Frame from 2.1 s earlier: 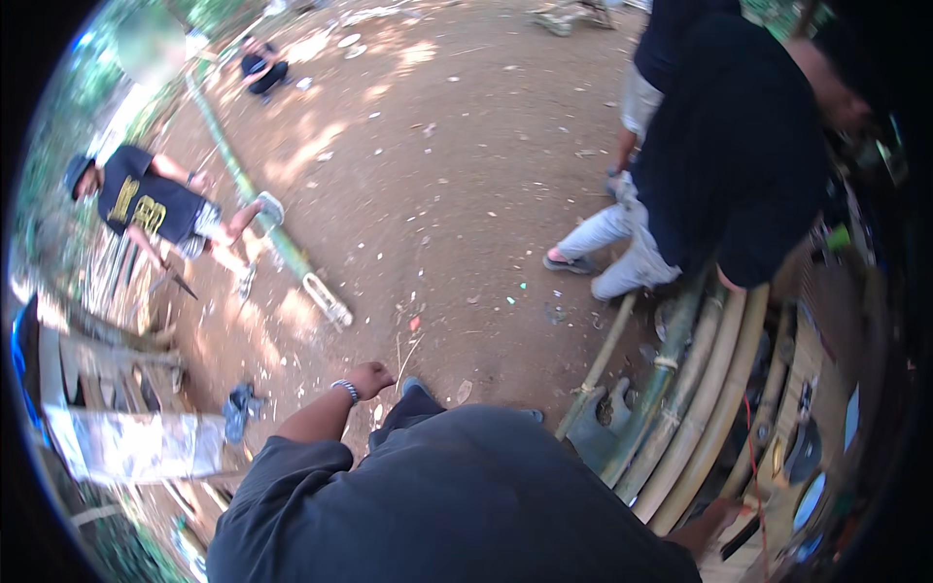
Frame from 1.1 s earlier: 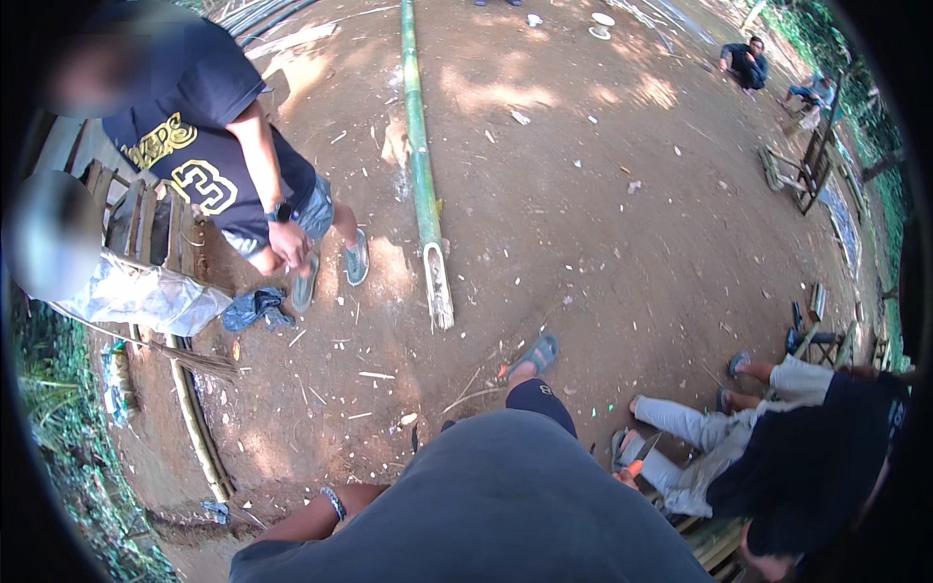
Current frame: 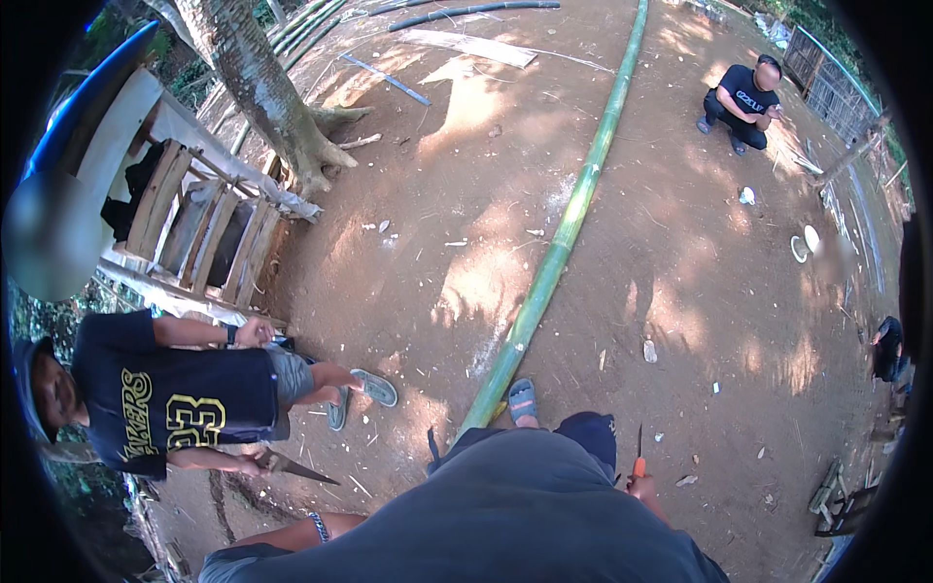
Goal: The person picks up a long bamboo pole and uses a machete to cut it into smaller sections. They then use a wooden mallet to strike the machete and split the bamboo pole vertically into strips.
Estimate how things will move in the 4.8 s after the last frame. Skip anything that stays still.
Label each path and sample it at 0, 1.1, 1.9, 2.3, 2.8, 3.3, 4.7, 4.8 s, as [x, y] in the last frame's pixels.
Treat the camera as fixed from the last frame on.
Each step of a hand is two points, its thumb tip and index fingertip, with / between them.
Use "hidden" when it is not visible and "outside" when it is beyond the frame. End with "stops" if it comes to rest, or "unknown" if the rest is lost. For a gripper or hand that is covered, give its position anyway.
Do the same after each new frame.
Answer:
machete with orange handle: [640, 456] [594, 89] [525, 12] outside outside hidden outside outside
left hand: [381, 533]/[386, 530] [484, 107]/[486, 119] [417, 55]/[414, 63] [409, 68]/[408, 73] [384, 4]/[384, 7] outside outside outside
right hand: [629, 477]/[628, 478] [608, 105]/[613, 105] [529, 41]/[531, 48] outside outside outside outside outside

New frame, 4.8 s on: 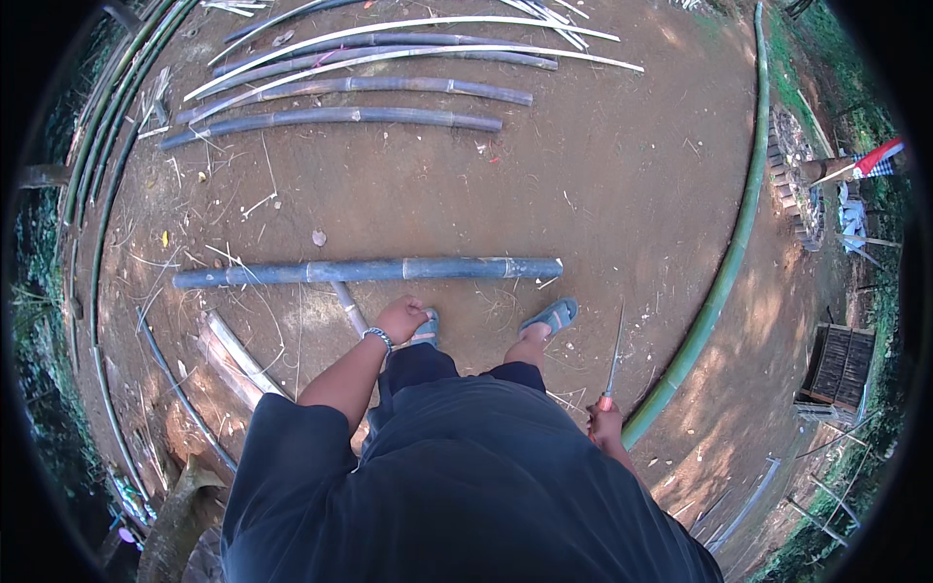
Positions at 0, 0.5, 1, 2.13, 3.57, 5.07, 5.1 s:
machete with orange handle: [614, 364] [638, 324] [626, 322] [639, 112] [625, 13] [646, 297] [644, 294]
thick dark bamboo pole: [370, 270] [370, 270] [416, 292] [376, 203] [376, 409] [700, 347] [701, 344]
left hand: [430, 314]/[420, 306] [498, 295]/[493, 287] [463, 279]/[464, 262] [509, 226]/[490, 174] [702, 288]/[705, 397] [815, 356]/[807, 373] [816, 353]/[808, 370]
right hand: [589, 404]/[595, 404] [634, 352]/[638, 351] [626, 348]/[631, 346] [635, 151]/[630, 145] [660, 73]/[630, 53] [672, 240]/[650, 237] [672, 239]/[650, 236]

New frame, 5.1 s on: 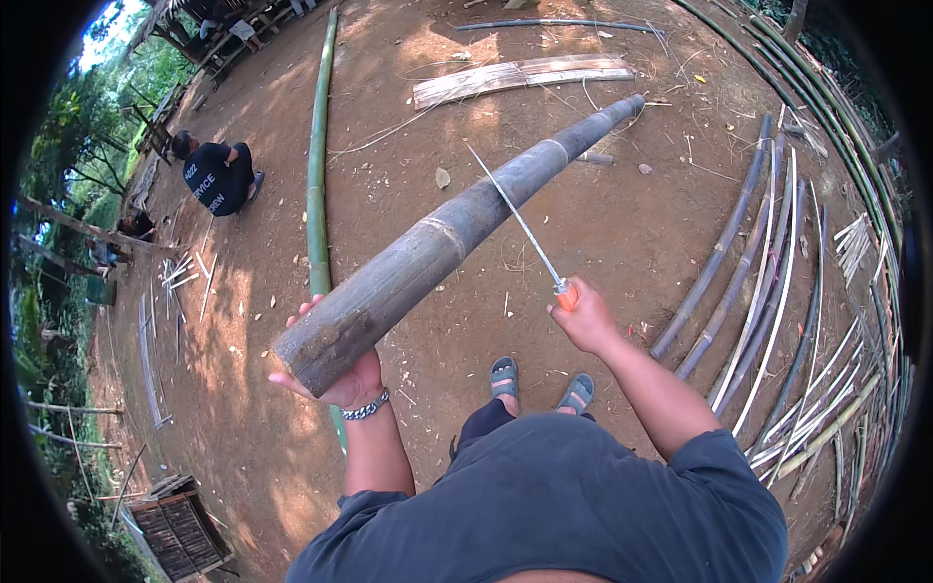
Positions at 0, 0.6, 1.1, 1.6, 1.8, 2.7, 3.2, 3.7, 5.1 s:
machete with orange handle: [531, 236] [580, 255] [565, 274] [536, 300] [538, 307] [552, 288] [573, 262] [687, 168] [712, 321]
thick dark bamboo pole: [474, 213] [569, 211] [597, 225] [575, 239] [576, 243] [547, 283] [552, 277] [636, 181] [615, 62]
left hand: [270, 382]/[288, 319] [315, 436]/[345, 383] [349, 465]/[406, 413] [473, 479]/[414, 407] [466, 474]/[417, 413] outside/[279, 582] [335, 581]/[292, 561] [416, 445]/[373, 397] outside
right hand: [550, 307]/[564, 291] [589, 232]/[560, 256] [601, 234]/[550, 241] [554, 285]/[523, 300] [554, 295]/[524, 309] [574, 280]/[547, 294] [590, 272]/[555, 269] [684, 196]/[664, 182] [686, 358]/[693, 358]

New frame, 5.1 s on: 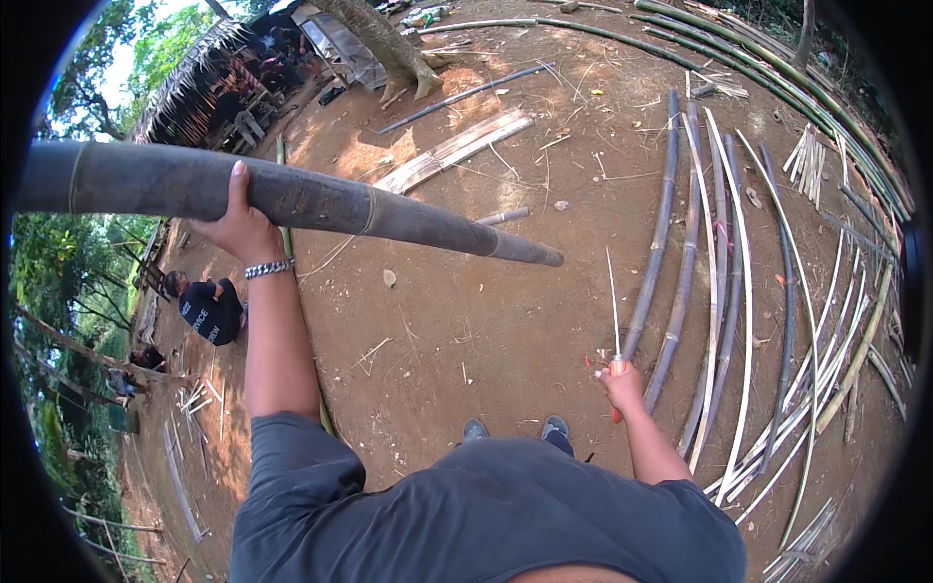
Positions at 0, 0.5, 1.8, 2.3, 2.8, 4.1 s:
machete with orange handle: [615, 328] [588, 324] [468, 496] [408, 544] [413, 544] [411, 537]
thick dark bamboo pole: [313, 201] [287, 289] [257, 572] outside outside outside
left hand: [241, 163]/[202, 182] [353, 267]/[304, 295] outside/[219, 562] outside outside outside
right hand: [596, 373]/[609, 370] [575, 372]/[585, 366] [470, 523]/[478, 517] outside/[444, 571] outside/[463, 574] [458, 574]/[461, 563]

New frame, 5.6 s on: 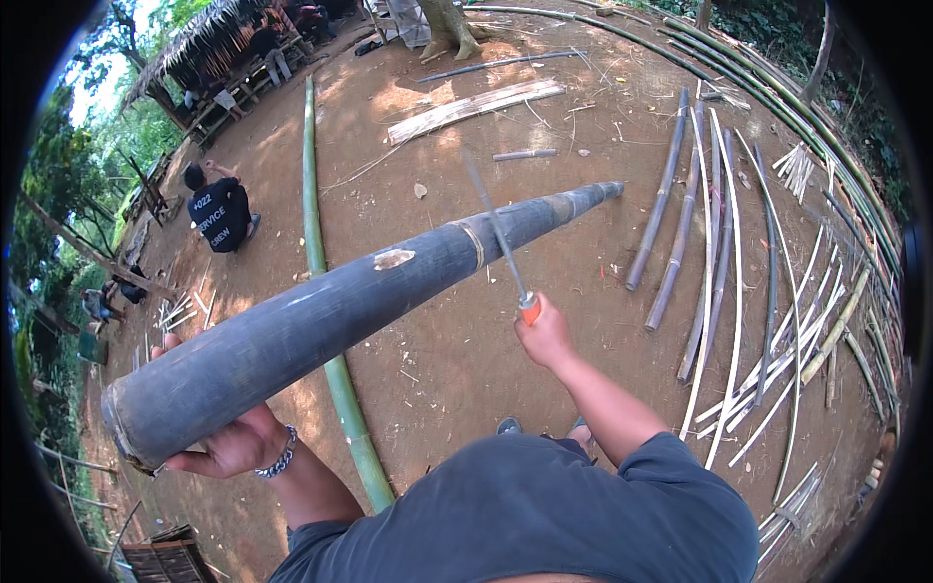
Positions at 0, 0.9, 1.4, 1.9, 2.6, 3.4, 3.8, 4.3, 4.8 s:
machete with orange handle: [503, 245] [481, 265] [526, 235] [518, 244] [451, 296] [464, 289] [508, 272] [517, 270] [529, 259]
thick dark bamboo pole: [430, 259] [442, 266] [452, 271] [452, 274] [452, 281] [460, 284] [458, 297] [468, 293] [491, 281]
left hand: [168, 465]/[147, 370] [168, 470]/[152, 378] [185, 481]/[164, 362] [191, 481]/[167, 356] [190, 484]/[171, 369] [195, 485]/[179, 373] [206, 492]/[181, 376] [223, 512]/[167, 386] [204, 496]/[176, 368]
right hand: [517, 324]/[525, 310] [513, 329]/[520, 313] [528, 321]/[536, 306] [534, 331]/[540, 315] [529, 346]/[535, 329] [536, 345]/[542, 329] [540, 346]/[546, 327] [545, 348]/[551, 332] [548, 340]/[554, 324]

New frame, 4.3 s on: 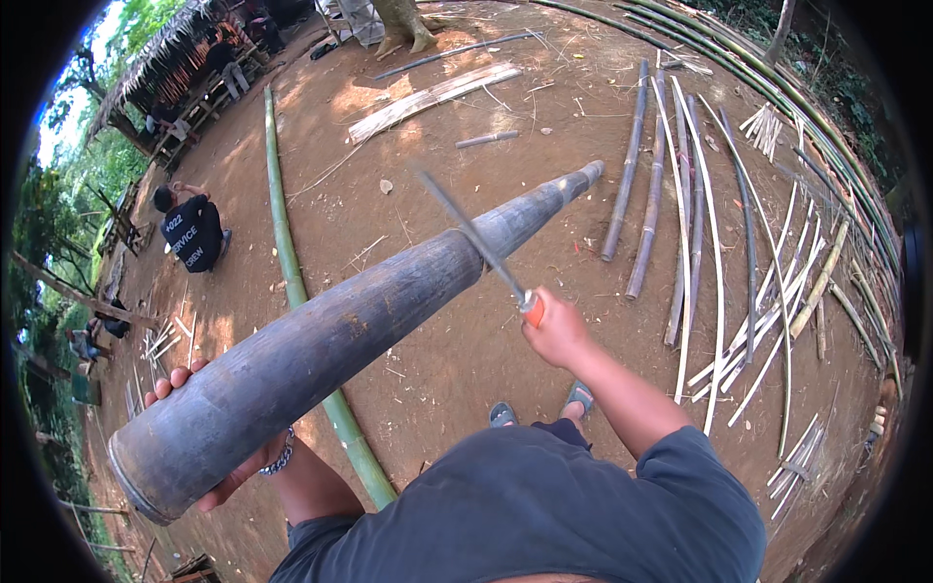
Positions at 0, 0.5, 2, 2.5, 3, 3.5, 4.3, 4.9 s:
machete with orange handle: [484, 248] [495, 235] [510, 243] [505, 231] [499, 234] [499, 230] [587, 279] [587, 239]
thick dark bamboo pole: [432, 273] [453, 258] [454, 273] [450, 257] [448, 259] [452, 267] [422, 253] [402, 244]
left hand: [215, 521]/[148, 400] [193, 506]/[155, 381] [236, 542]/[160, 411] [187, 490]/[160, 380] [205, 487]/[174, 365] [233, 516]/[162, 395] unknown
right hand: [521, 324]/[525, 306] [523, 315]/[527, 298] [535, 326]/[539, 307] [539, 311]/[542, 293] [530, 317]/[532, 299] [530, 311]/[536, 294] [580, 346]/[594, 338] [584, 316]/[573, 299]

